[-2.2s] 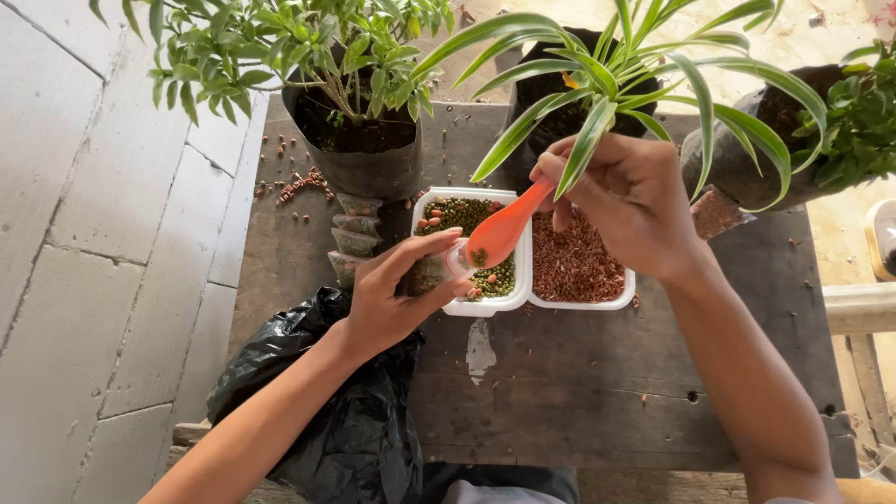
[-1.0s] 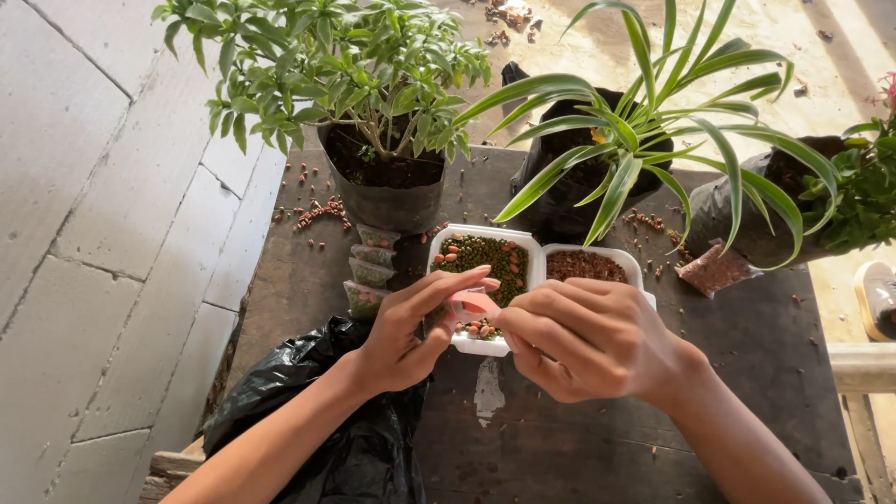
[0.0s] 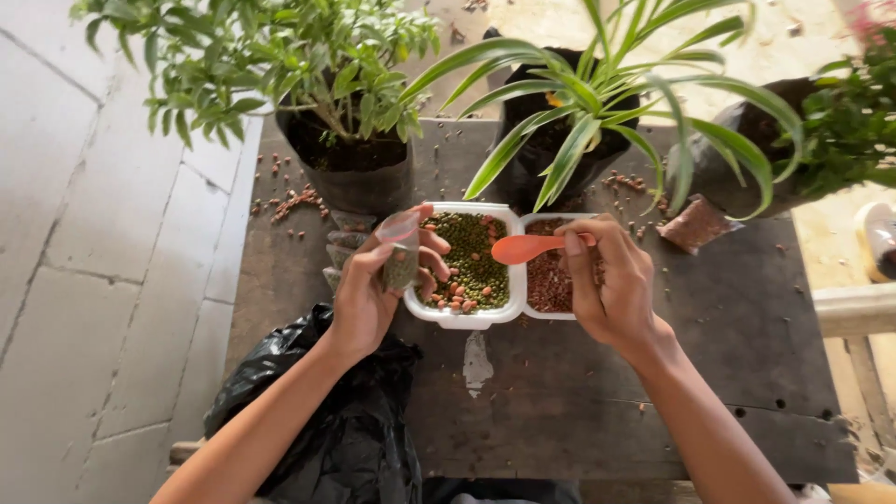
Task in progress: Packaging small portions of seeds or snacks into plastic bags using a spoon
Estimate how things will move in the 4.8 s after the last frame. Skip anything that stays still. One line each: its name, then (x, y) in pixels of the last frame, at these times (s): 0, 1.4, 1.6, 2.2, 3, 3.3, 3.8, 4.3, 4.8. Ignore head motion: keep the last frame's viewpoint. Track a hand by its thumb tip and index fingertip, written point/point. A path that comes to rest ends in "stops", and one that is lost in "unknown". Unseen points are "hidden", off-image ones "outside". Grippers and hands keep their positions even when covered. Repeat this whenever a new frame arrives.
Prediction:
orange plastic spoon: (540, 245) (557, 240) (559, 245) (513, 286) (509, 276) (547, 263) (536, 272) (510, 296) (523, 264)
small clear zip bag of green beans: (400, 255) (445, 286) (455, 287) (455, 298) (447, 283) (442, 273) (421, 263) (420, 260) (415, 258)
left hand: (388, 246)/(425, 204) (459, 290)/(467, 242) (472, 293)/(477, 244) (481, 305)/(483, 259) (471, 300)/(460, 238) (453, 285)/(450, 234) (433, 285)/(434, 228) (422, 270)/(443, 224) (412, 269)/(438, 230)
right hand: (577, 235)/(560, 233) (604, 219)/(585, 225) (608, 221)/(588, 224) (544, 280)/(533, 277) (551, 286)/(542, 281) (611, 274)/(587, 258) (566, 250)/(555, 256) (536, 253)/(530, 276) (560, 240)/(543, 246)

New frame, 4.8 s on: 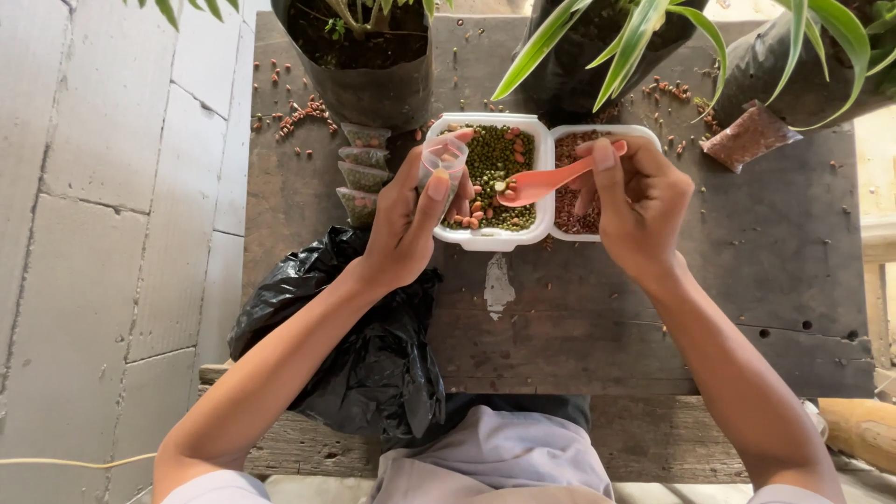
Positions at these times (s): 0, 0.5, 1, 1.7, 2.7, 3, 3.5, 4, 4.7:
orange plastic spoon: (557, 176) (540, 206) (539, 200) (560, 155) (601, 160) (576, 178) (534, 218) (582, 168) (546, 183)
small clear zip bag of green beans: (440, 168) (449, 173) (449, 174) (443, 174) (474, 204) (480, 213) (480, 216) (467, 199) (463, 206)
left hand: (437, 180)/(465, 134) (449, 185)/(471, 136) (449, 186)/(474, 137) (443, 186)/(466, 139) (503, 219)/(491, 151) (508, 228)/(504, 163) (505, 232)/(508, 166) (486, 213)/(487, 152) (468, 213)/(491, 169)
right hand: (603, 146)/(581, 155) (569, 159)/(559, 196) (577, 151)/(564, 191) (581, 158)/(575, 156) (669, 126)/(635, 143) (637, 148)/(602, 163) (549, 225)/(550, 222) (652, 192)/(622, 172) (569, 169)/(555, 174)

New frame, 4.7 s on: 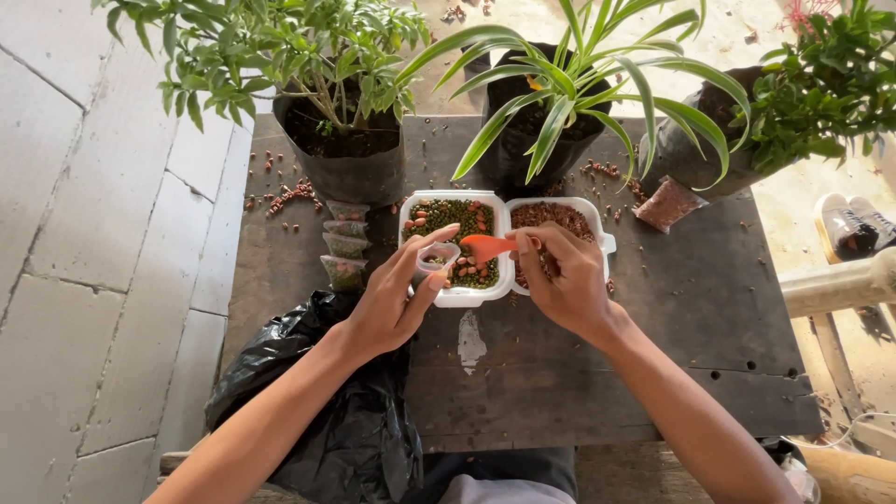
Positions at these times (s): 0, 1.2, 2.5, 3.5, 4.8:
orange plastic spoon: (504, 245) (532, 250) (520, 225) (502, 238) (538, 243)
small clear zip bag of green beans: (434, 266) (451, 278) (418, 251) (438, 250) (446, 268)
left hand: (439, 272)/(457, 234) (476, 293)/(469, 237) (427, 262)/(435, 211) (469, 280)/(438, 205) (466, 280)/(467, 233)
right hand: (522, 233)/(511, 237) (568, 225)/(546, 235) (534, 225)/(529, 222) (530, 220)/(517, 225) (584, 228)/(560, 233)

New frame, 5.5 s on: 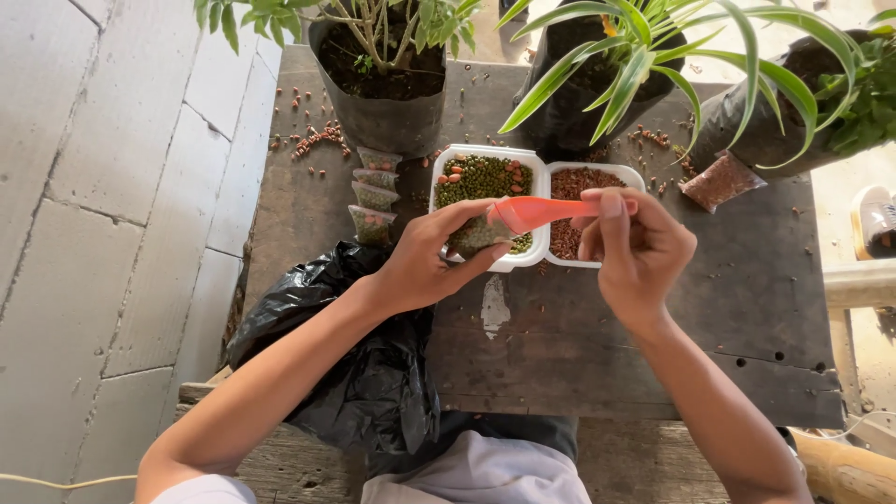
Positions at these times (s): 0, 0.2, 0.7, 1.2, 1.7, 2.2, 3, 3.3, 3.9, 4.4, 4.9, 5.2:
orange plastic spoon: (557, 209) (573, 192) (518, 198) (528, 208) (517, 198) stops
small clear zip bag of green beans: (483, 228) (486, 225) (466, 199) (528, 275) (526, 327) (519, 347) (520, 323) (525, 311) (555, 243) (539, 238) stops
left hand: (501, 244)/(511, 195) (501, 239)/(510, 191) (480, 211)/(482, 197) (535, 346)/(568, 237) (502, 293)/(546, 246) (502, 376)/(515, 325) (522, 315)/(527, 300) (521, 311)/(521, 294) (532, 234)/(551, 223) (519, 230)/(532, 217) (519, 235)/(531, 220) (525, 246)/(529, 227)
right hand: (611, 193)/(584, 197) (637, 170)/(600, 179) (543, 206)/(539, 198) (552, 273)/(554, 271) (546, 333)/(543, 330) (542, 345)/(542, 337) (542, 292)/(529, 309) (537, 300)/(532, 290) (546, 234)/(553, 222) (537, 231)/(539, 214) (537, 235)/(540, 219) (552, 235)/(556, 223)

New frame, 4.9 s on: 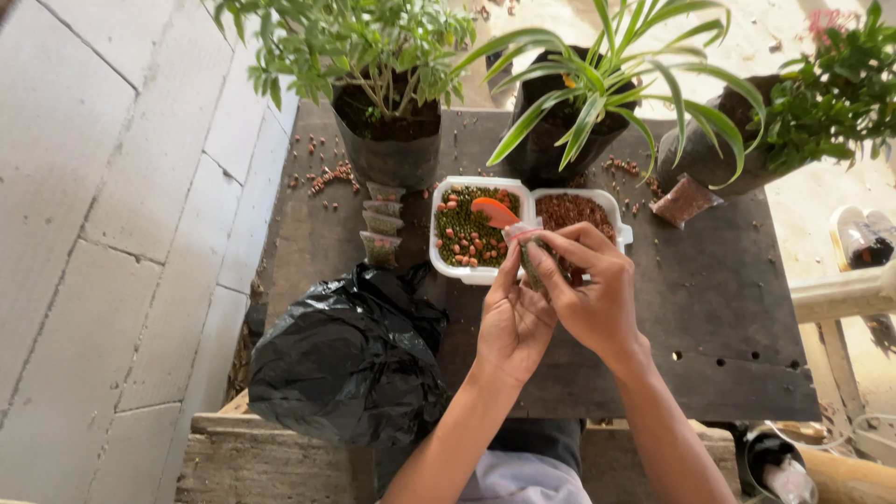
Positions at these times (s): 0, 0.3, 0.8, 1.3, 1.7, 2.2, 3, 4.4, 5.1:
small clear zip bag of green beans: (529, 256) (533, 254) (538, 260) (539, 265) (545, 258) (542, 263) (545, 269) (503, 315) (510, 341)
left hand: (514, 250)/(524, 237) (519, 257)/(521, 241) (521, 251)/(527, 243) (522, 246)/(526, 243) (546, 252)/(548, 238) (533, 258)/(538, 248) (535, 254)/(538, 249) (509, 323)/(511, 297) (510, 332)/(512, 307)
right hand: (528, 245)/(530, 232) (541, 246)/(544, 236) (543, 251)/(549, 243) (547, 253)/(547, 249) (555, 247)/(554, 243) (540, 245)/(539, 242) (548, 246)/(542, 236) (526, 325)/(518, 314) (530, 348)/(526, 340)

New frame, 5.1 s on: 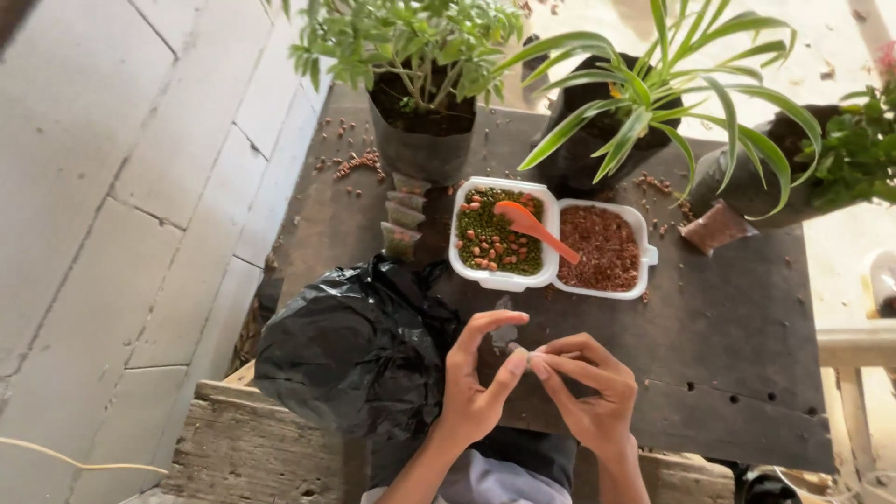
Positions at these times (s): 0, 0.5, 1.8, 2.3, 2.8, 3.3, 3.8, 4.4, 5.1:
small clear zip bag of green beans: (517, 356) (538, 352) (531, 345) (537, 331) (540, 346) (513, 349) (521, 352) (535, 359) (528, 344)
left hand: (518, 348)/(523, 321) (533, 343)/(540, 338) (525, 344)/(532, 335) (543, 352)/(542, 324) (535, 353)/(543, 342) (506, 348)/(510, 317) (525, 351)/(539, 347) (533, 353)/(539, 346) (524, 340)/(528, 334)
right hand: (536, 365)/(533, 356) (553, 333)/(539, 342) (548, 335)/(535, 331) (552, 335)/(546, 321) (548, 348)/(552, 334) (526, 358)/(522, 351) (535, 352)/(533, 348) (546, 350)/(541, 350) (542, 340)/(541, 333)

